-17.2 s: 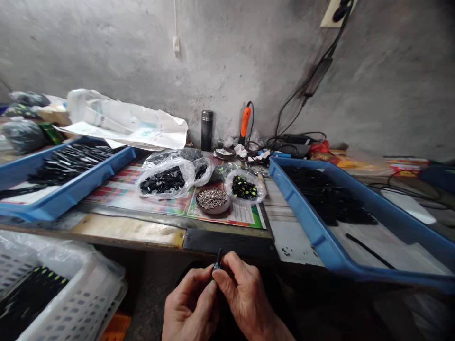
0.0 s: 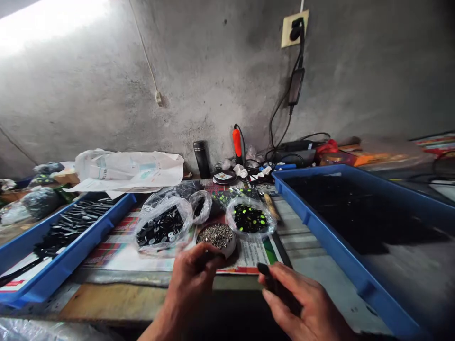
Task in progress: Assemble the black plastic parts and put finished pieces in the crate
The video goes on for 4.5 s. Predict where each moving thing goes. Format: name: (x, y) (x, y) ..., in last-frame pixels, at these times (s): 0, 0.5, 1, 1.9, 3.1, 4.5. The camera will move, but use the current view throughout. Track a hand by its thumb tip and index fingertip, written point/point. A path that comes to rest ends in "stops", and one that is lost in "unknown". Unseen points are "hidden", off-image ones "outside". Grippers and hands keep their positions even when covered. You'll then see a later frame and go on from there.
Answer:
long black plastic arm: hidden (251, 333) outside outside outside outside
left hand: (216, 256)/(219, 261) (246, 335)/(236, 334) outside outside/(226, 337) outside outside

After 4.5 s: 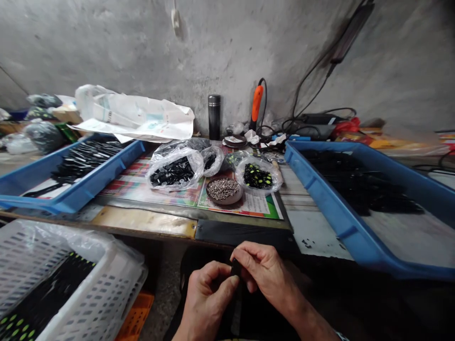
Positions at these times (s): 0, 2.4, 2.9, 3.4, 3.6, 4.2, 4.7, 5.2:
long black plastic arm: (234, 296) hidden (226, 288) (232, 301) (232, 304) (232, 305) (232, 302) (222, 278)
small black plastic piece with stem: hidden (212, 219) (240, 252) (244, 267) (244, 268) (239, 272) (236, 274) (230, 252)
right hand: (233, 248)/(233, 267) (210, 209)/(214, 214) (239, 237)/(245, 245) (241, 248)/(247, 256) (240, 253)/(250, 258) (232, 259)/(243, 266) (231, 252)/(239, 269) (232, 231)/(232, 247)

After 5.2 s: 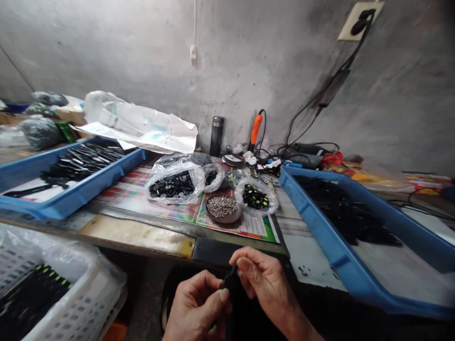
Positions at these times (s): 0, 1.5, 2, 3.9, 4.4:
long black plastic arm: (223, 305) (218, 294) (223, 305) hidden hidden
small black plastic piece with stem: (231, 276) (214, 261) (221, 268) hidden hidden
left hand: (233, 286)/(223, 299) (218, 269)/(209, 280) (227, 277)/(219, 286) unknown
right hand: (235, 253)/(233, 271) (225, 266)/(224, 272) (230, 275)/(226, 282) (255, 221)/(254, 231) (255, 205)/(254, 205)

